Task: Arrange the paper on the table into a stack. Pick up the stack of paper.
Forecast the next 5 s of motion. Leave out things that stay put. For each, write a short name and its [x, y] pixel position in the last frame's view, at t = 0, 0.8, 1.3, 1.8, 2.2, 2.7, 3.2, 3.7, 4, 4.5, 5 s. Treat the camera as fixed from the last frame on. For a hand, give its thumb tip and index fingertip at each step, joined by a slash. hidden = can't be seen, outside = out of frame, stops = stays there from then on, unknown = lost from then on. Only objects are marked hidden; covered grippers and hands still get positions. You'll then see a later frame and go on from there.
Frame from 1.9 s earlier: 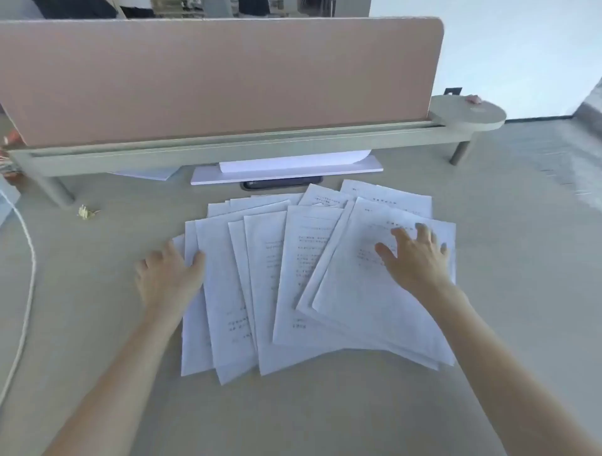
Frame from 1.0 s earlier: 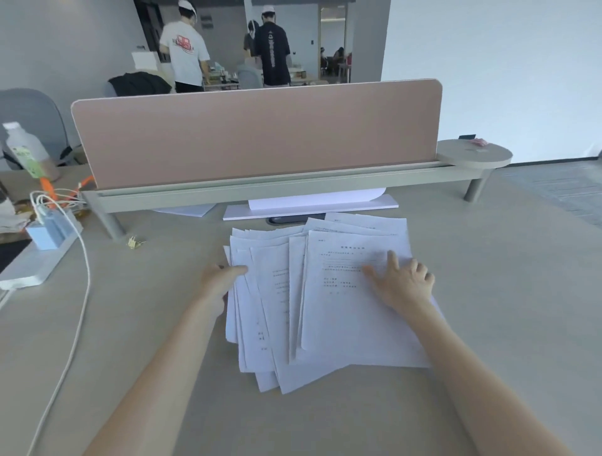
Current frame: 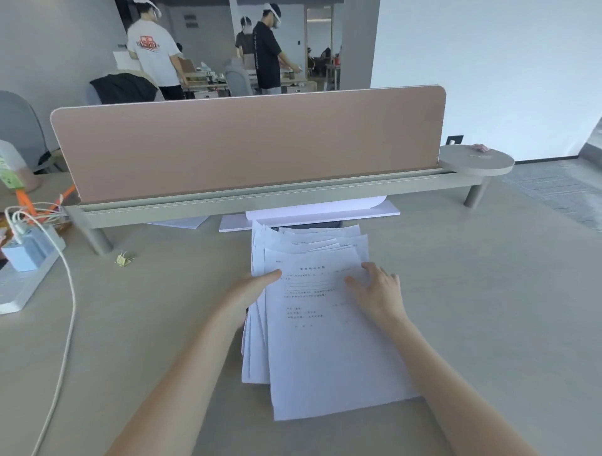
stack of white printed paper sheets: [322, 322] [301, 226] [302, 237] [301, 238] [303, 227] [317, 213] [313, 231] [313, 241] [314, 238] [315, 233] [314, 243]
left hand: [284, 268]/[270, 271] [257, 230]/[256, 211] [262, 240]/[259, 218] [257, 211]/[259, 204] [275, 238]/[272, 227] [282, 252]/[281, 237] [288, 256]/[287, 249] [288, 256]/[288, 247] [287, 250]/[287, 246] [292, 261]/[290, 259] [289, 254]/[296, 257]
right hand: [350, 277]/[363, 267] [351, 222]/[355, 202] [346, 205]/[363, 173] [346, 204]/[359, 169] [342, 228]/[349, 206] [370, 207]/[375, 180] [372, 181]/[426, 107] [375, 166]/[373, 123] [360, 230]/[357, 219] [363, 247]/[360, 245] [365, 248]/[363, 244]

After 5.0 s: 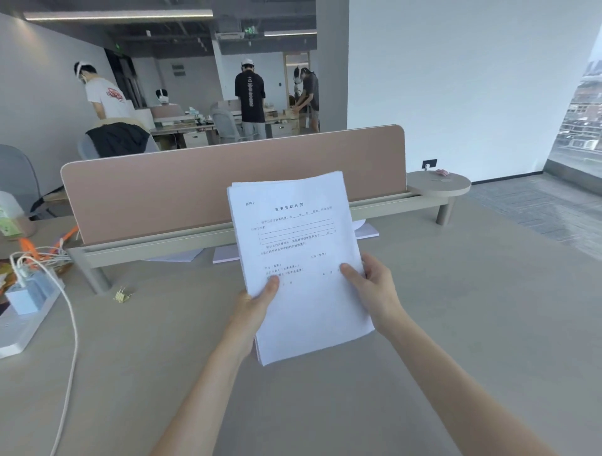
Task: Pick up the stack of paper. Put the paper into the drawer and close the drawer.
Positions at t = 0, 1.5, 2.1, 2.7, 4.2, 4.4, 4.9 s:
stack of white printed paper sheets: [299, 265] outside outside outside outside stops
left hand: [278, 276]/[284, 279] outside outside outside outside outside outside

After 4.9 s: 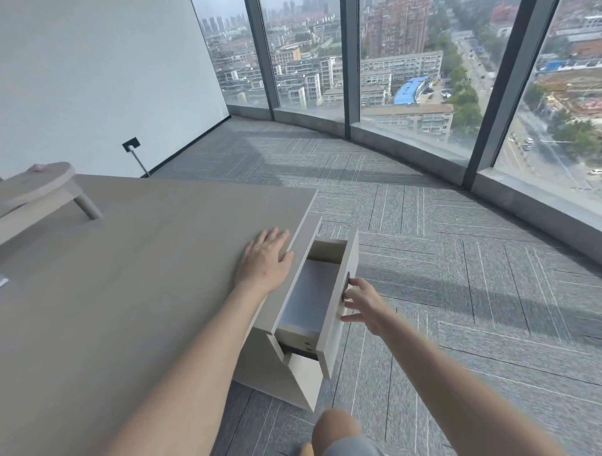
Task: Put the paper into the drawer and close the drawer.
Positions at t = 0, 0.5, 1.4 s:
light wooden drawer: [322, 303] [306, 292] [302, 287]
right hand: [348, 297]/[344, 284] [310, 291]/[312, 279] [308, 289]/[304, 274]

